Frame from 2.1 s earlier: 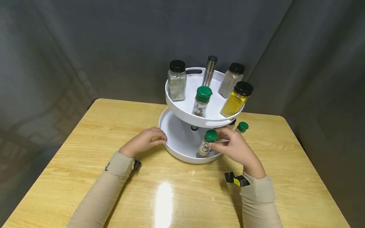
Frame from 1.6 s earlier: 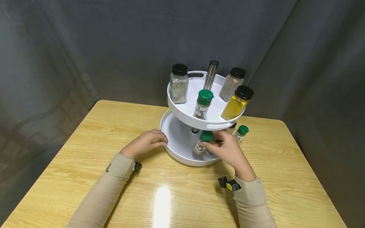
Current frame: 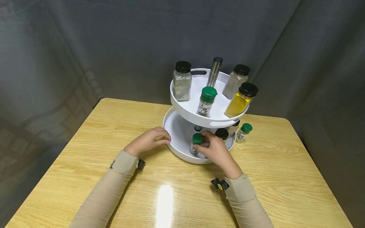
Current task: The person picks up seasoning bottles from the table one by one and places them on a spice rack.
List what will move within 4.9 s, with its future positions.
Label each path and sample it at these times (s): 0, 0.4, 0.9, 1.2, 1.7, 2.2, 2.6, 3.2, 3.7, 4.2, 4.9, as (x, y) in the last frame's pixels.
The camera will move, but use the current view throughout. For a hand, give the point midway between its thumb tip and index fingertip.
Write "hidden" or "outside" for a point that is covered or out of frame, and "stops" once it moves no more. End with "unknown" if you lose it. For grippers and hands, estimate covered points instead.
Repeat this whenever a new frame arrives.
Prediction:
green-capped spice bottle with brownish seasoning: (196, 144) (196, 144) (218, 139) stops
left hand: (171, 143) (171, 143) (172, 144) (172, 144) (177, 150) (185, 156) (191, 158) (180, 145) (179, 152) (178, 152) (176, 149)
right hand: (198, 143) (200, 141) (207, 138) (219, 133) (233, 127) (237, 131) (235, 140) (235, 141) (238, 136) (239, 137) (252, 129)

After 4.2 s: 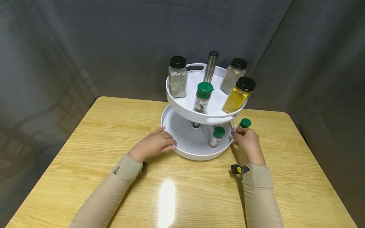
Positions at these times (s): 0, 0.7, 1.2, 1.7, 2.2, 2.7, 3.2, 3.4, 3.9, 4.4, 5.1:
green-capped spice bottle with yellowish seasoning: (244, 125) (242, 127) (241, 127) (242, 127) (243, 128) (244, 128) (241, 130) (237, 132) (228, 136) (219, 138) (205, 138)
right hand: (238, 133) (250, 124) (248, 125) (249, 126) (250, 126) (251, 125) (247, 127) (244, 129) (235, 133) (226, 133) (211, 134)

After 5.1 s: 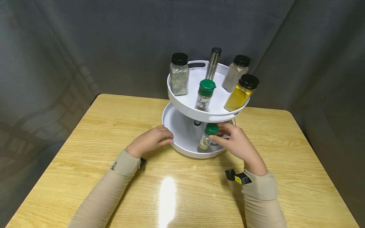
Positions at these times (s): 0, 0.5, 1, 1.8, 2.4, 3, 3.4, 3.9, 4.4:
green-capped spice bottle with yellowish seasoning: (208, 137) (201, 138) (198, 140) stops
right hand: (213, 132) (204, 135) (202, 137) (202, 138) (202, 139) (202, 140) (203, 139) (207, 138) (216, 134)

